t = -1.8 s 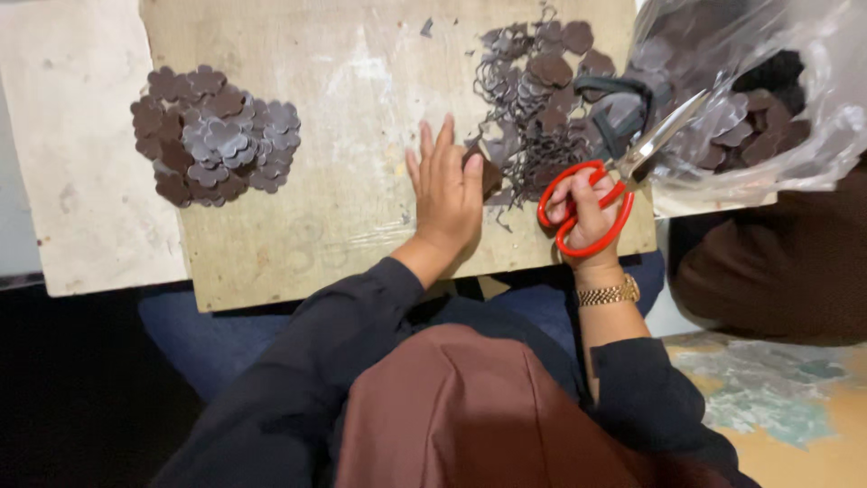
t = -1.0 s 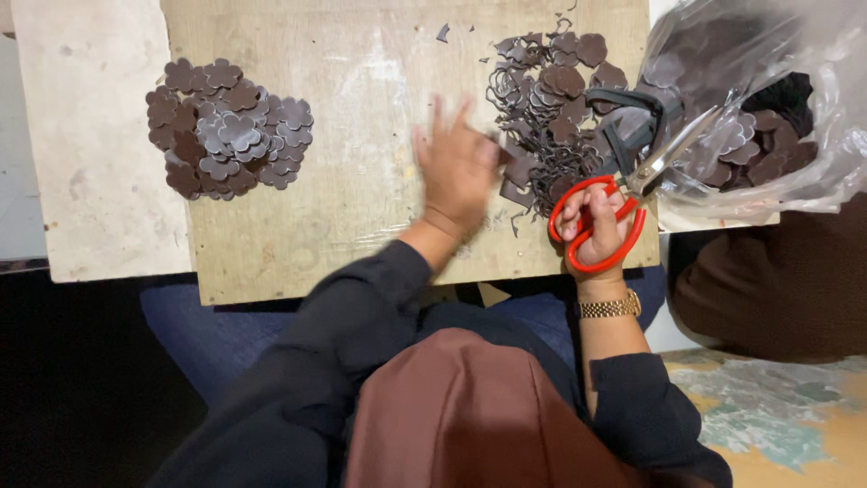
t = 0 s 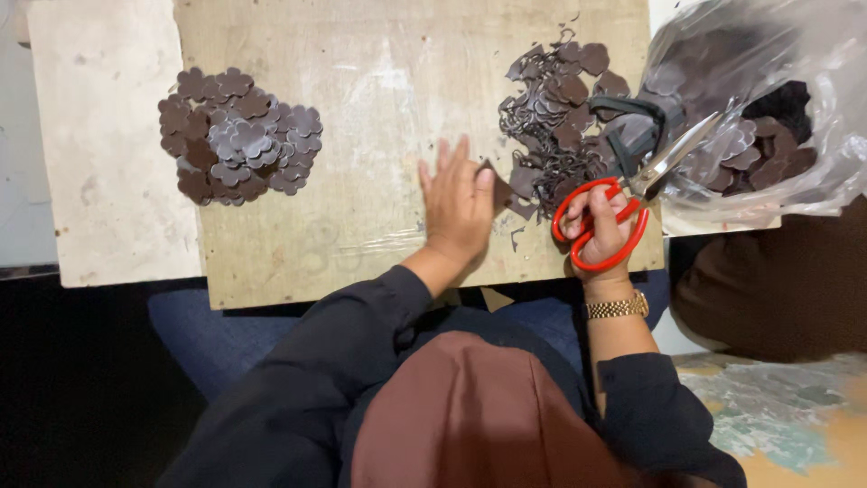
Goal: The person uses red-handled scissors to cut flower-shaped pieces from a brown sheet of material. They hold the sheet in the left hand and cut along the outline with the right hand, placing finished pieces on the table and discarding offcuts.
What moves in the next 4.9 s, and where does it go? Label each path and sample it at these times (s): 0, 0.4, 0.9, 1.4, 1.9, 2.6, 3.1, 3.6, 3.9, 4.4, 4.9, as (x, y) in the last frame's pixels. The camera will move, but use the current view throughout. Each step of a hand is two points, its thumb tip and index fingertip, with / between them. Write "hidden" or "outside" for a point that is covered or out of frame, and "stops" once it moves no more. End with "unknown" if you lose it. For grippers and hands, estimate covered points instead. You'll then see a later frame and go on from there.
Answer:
red-handled scissors: (627, 194) (631, 193) (627, 192) (629, 193) (590, 146) (543, 180) (522, 202) (484, 226) (483, 220) (483, 211) (483, 209)
brown sheet piece with flower outline: (497, 187) (512, 178) (532, 167) (487, 135) (495, 145) (447, 125) (431, 120) (444, 132) (448, 131) (455, 128) (456, 126)
left hand: (488, 173)/(483, 167) (537, 187)/(536, 175) (548, 205)/(538, 204) (477, 151)/(482, 134) (457, 132)/(482, 140) (432, 134)/(446, 128) (429, 135)/(437, 125) (448, 148)/(441, 140) (454, 148)/(446, 146) (458, 143)/(452, 149) (460, 141)/(456, 149)
right hand: (601, 193)/(591, 202) (605, 189)/(596, 198) (602, 189)/(593, 202) (599, 189)/(589, 198) (524, 173)/(541, 169) (499, 188)/(531, 180) (488, 223)/(509, 199) (474, 258)/(457, 221) (474, 245)/(456, 227) (474, 228)/(452, 230) (476, 222)/(452, 231)

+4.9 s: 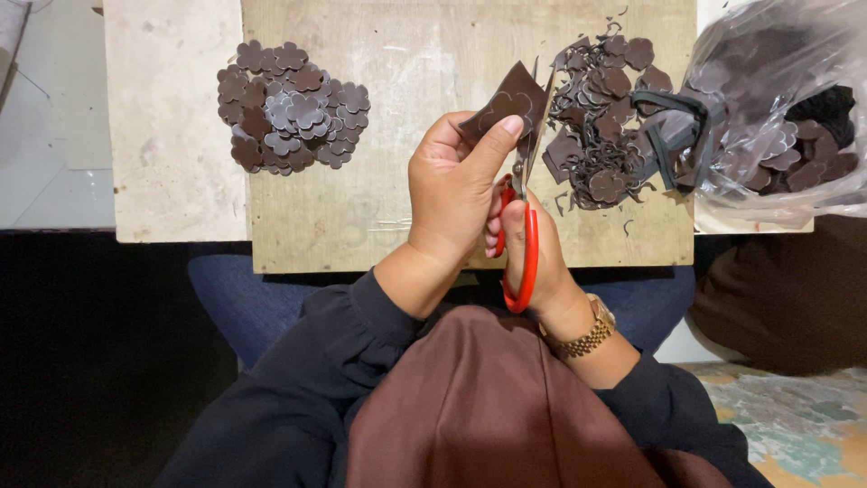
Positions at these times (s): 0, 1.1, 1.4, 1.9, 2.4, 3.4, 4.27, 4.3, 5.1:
red-handled scissors: (522, 192) (520, 208) stops
brown sheet piece with flower outline: (505, 107) (487, 119) (484, 127) (486, 129) (489, 135) (495, 144) (505, 147) stops
left hand: (510, 121)/(503, 130) (489, 135)/(480, 126) (487, 142)/(478, 130) (489, 144)/(481, 135) (492, 151)/(483, 144) (499, 157)/(494, 150) (504, 154)/(504, 147) (502, 151)/(503, 144) (499, 139)/(494, 141)
right hand: (515, 204)/(488, 213) (520, 226)/(506, 242) (521, 230)/(502, 244) (518, 227)/(502, 242) (518, 230)/(495, 236) (527, 235)/(481, 223) (536, 229)/(484, 224) (536, 230)/(483, 220) (522, 215)/(483, 217)

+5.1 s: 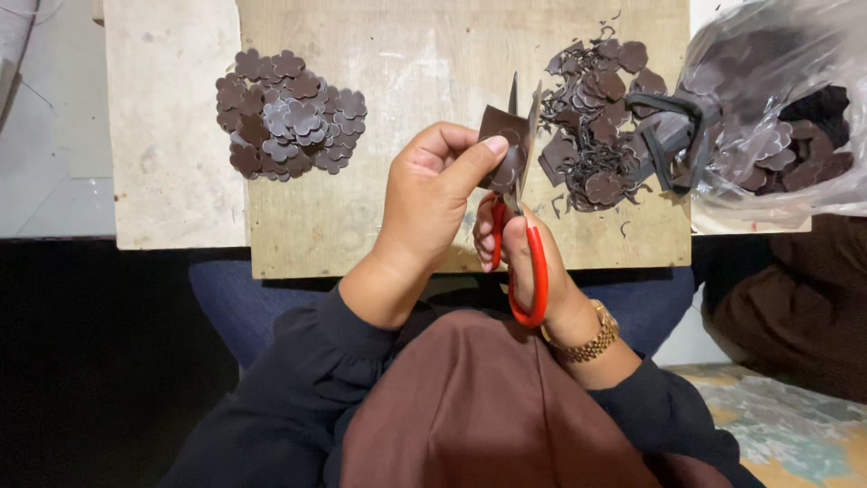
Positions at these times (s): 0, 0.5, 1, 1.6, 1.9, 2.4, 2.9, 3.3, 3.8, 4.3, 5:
brown sheet piece with flower outline: (503, 146) (496, 148) (484, 150) (473, 147) (473, 145) (488, 141) (490, 144) (490, 140) (499, 137) stops
left hand: (493, 143)/(489, 145) (486, 146)/(481, 148) (477, 146)/(476, 147) (481, 142)/(478, 140) (485, 150)/(477, 131) (493, 142)/(498, 145) (497, 143)/(501, 144) (489, 142)/(488, 146) (505, 151)/(508, 158) stops
right hand: (518, 218)/(480, 220) (518, 221)/(490, 240) (515, 226)/(497, 249) (517, 224)/(502, 249) (516, 226)/(504, 250) (528, 222)/(513, 248) stops

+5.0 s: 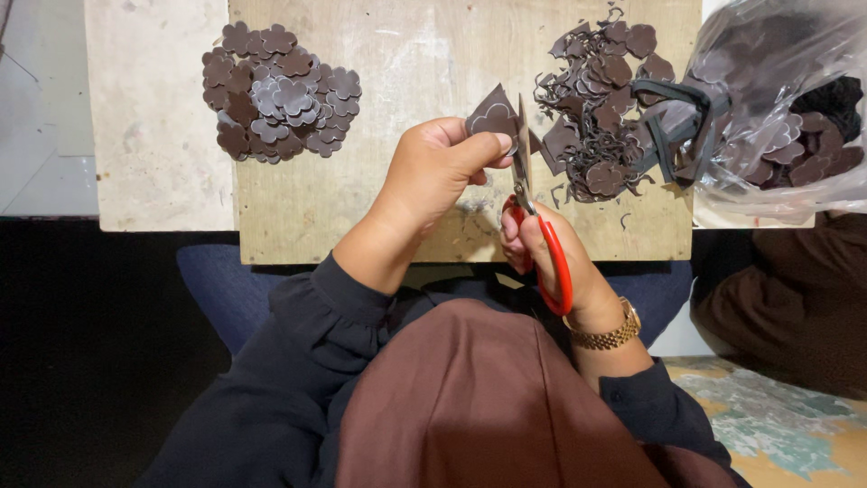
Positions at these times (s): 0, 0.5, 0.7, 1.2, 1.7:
left hand: (502, 138)/(506, 146) (496, 140)/(494, 152) stops

